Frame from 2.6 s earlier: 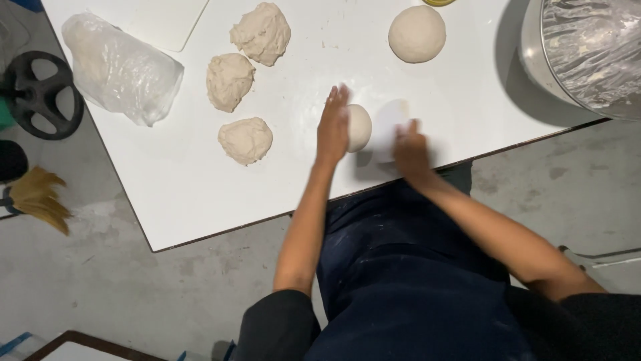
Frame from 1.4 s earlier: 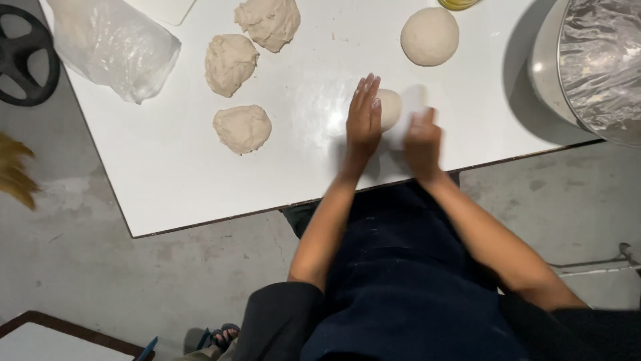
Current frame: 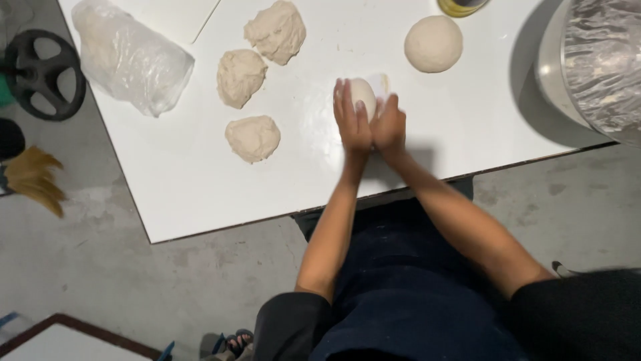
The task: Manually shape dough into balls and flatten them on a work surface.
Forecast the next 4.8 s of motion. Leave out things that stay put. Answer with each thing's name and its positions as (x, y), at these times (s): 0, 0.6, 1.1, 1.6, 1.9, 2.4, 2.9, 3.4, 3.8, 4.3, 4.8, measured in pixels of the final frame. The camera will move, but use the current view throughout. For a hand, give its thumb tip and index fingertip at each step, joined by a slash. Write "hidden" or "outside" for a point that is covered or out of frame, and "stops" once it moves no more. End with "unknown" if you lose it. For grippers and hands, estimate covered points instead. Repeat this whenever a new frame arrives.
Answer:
smooth dough piece: (360, 100) (359, 92) (355, 115) (364, 104) (379, 119) (371, 114) (384, 111) (384, 111) (371, 111) (369, 114) (368, 119)
white plastic dough scraper: (378, 94) (378, 91) (413, 113) (419, 77) (386, 96) (395, 113) (438, 121) (436, 93) (377, 85) (388, 107) (421, 116)
left hand: (358, 104)/(349, 82) (354, 96)/(340, 75) (329, 105)/(324, 82) (336, 120)/(334, 106) (407, 140)/(373, 125) (361, 105)/(350, 84) (358, 112)/(346, 93) (329, 126)/(322, 109) (378, 125)/(354, 109) (365, 118)/(349, 98) (340, 119)/(334, 100)
right hand: (377, 101)/(384, 104) (385, 108)/(391, 107) (422, 111)/(426, 117) (429, 78)/(435, 78) (393, 95)/(402, 97) (398, 114)/(403, 118) (440, 110)/(444, 115) (449, 92)/(450, 99) (387, 86)/(393, 87) (392, 111)/(395, 118) (430, 118)/(434, 124)

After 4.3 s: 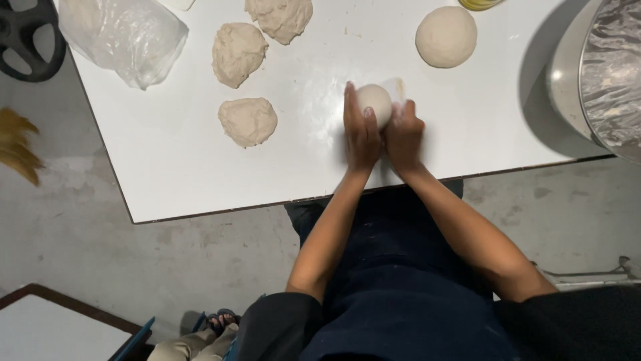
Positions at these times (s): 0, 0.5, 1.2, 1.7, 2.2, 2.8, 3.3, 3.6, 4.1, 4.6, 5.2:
smooth dough piece: (372, 106) (370, 111) (370, 104) (362, 109) (369, 115) (369, 115) (340, 141) (356, 144) (355, 158) (337, 169) (339, 182)
white plastic dough scraper: (393, 100) (425, 113) (393, 97) (412, 109) (449, 92) (429, 110) (438, 114) (461, 143) (458, 120) stops
left hand: (367, 110)/(352, 86) (340, 108)/(335, 87) (363, 108)/(351, 84) (345, 98)/(342, 73) (341, 100)/(337, 81) (321, 115)/(320, 91) (327, 126)/(304, 107) (348, 149)/(369, 104) (356, 155)/(355, 100) (347, 161)/(334, 108) (347, 167)/(347, 127)
right hand: (396, 105)/(398, 112) (434, 116)/(438, 123) (394, 97)/(398, 104) (424, 106)/(427, 115) (460, 87)/(461, 100) (441, 105)/(440, 120) (451, 111)/(458, 115) (478, 139)/(478, 141) (371, 140)/(380, 96) (358, 152)/(351, 98) (366, 171)/(346, 134)

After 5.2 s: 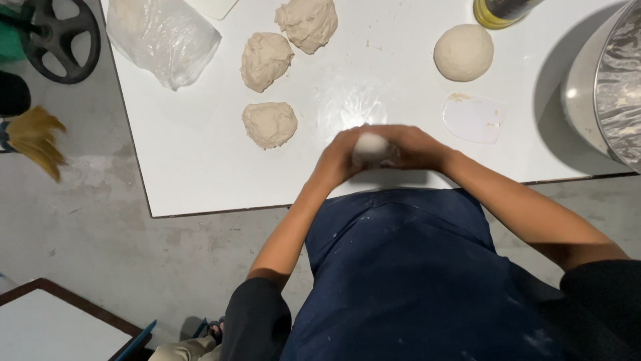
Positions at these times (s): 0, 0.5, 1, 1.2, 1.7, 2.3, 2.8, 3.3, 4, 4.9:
smooth dough piece: (372, 148) (379, 156) (387, 155) (385, 154) (388, 124) (385, 110) (388, 110) (392, 113) (392, 123) (393, 150)
left hand: (363, 165)/(366, 126) (364, 176)/(375, 141) (368, 181)/(370, 141) (376, 182)/(374, 141) (372, 146)/(375, 117) (377, 137)/(372, 93) (386, 144)/(370, 95) (379, 135)/(378, 88) (386, 152)/(379, 92) (375, 160)/(387, 134)
right hand: (383, 168)/(366, 131) (388, 178)/(371, 142) (401, 182)/(379, 153) (392, 181)/(379, 142) (392, 137)/(388, 121) (402, 113)/(399, 113) (391, 132)/(396, 93) (397, 141)/(400, 96) (394, 149)/(401, 85) (401, 171)/(391, 140)

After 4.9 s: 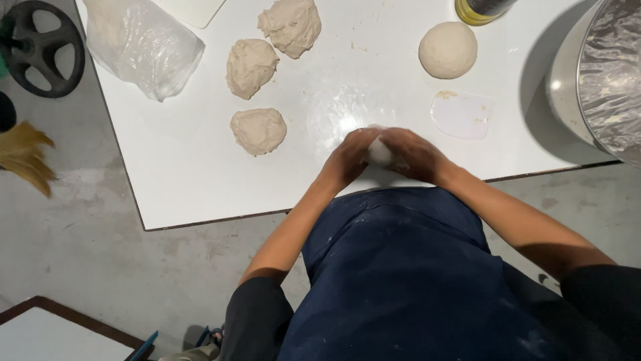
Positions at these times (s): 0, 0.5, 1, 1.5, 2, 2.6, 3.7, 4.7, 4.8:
smooth dough piece: (380, 150) (378, 122) (379, 109) (360, 129) (378, 114) (383, 105) (394, 113) (385, 128) (386, 128)
left hand: (367, 158)/(377, 131) (377, 133)/(369, 104) (380, 123)/(372, 85) (365, 152)/(355, 118) (339, 168)/(337, 154) (322, 146)/(321, 135) (358, 156)/(351, 136) (378, 152)/(365, 123) (381, 148)/(367, 119)
right hand: (393, 167)/(382, 137) (386, 123)/(395, 96) (393, 119)/(395, 88) (375, 166)/(363, 126) (397, 117)/(387, 91) (361, 114)/(357, 83) (360, 123)/(361, 81) (358, 117)/(371, 78) (361, 111)/(378, 76)

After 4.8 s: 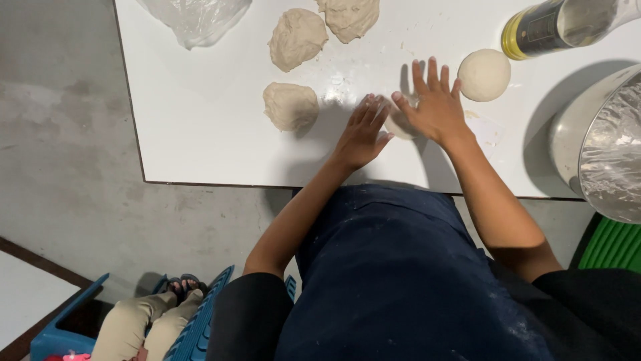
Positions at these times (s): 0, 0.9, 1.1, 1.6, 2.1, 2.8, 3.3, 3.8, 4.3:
smooth dough piece: (408, 118) (425, 104) (423, 105) (421, 108) (419, 107) (420, 106) (412, 103) (416, 104) (417, 106)
left hand: (391, 136)/(388, 102) (444, 131)/(442, 93) (443, 124)/(440, 96) (440, 116)/(441, 94) (438, 110)/(444, 97) (440, 107)/(444, 97) (411, 108)/(413, 99) (401, 129)/(406, 102) (405, 136)/(409, 107)
right hand: (391, 95)/(414, 60) (499, 74)/(448, 57) (496, 78)/(443, 62) (496, 81)/(448, 66) (495, 80)/(446, 68) (497, 71)/(459, 49) (476, 81)/(472, 58) (397, 144)/(415, 104) (404, 141)/(415, 101)

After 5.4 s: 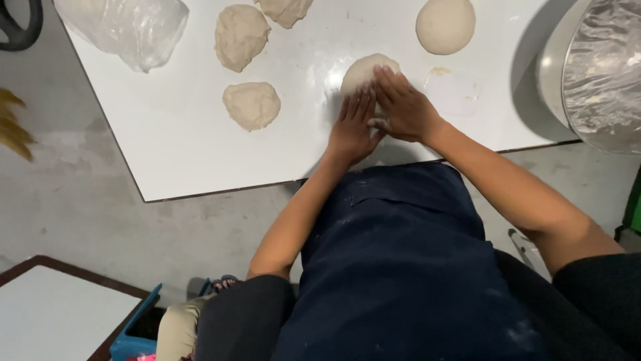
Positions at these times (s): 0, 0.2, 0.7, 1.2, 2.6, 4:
smooth dough piece: (372, 83) (372, 84) (363, 78) (383, 54) (327, 90) (327, 90)
clear plastic bag of flour: (124, 26) (124, 26) (124, 26) (124, 26) (124, 26) (33, 26)
left hand: (386, 130)/(373, 94) (389, 133)/(373, 90) (367, 110)/(364, 80) (370, 84)/(372, 52) (182, 103)/(175, 102) (33, 54)/(28, 40)
right hand: (370, 122)/(374, 82) (367, 125)/(376, 78) (371, 124)/(377, 89) (400, 102)/(410, 63) (333, 119)/(334, 103) outside

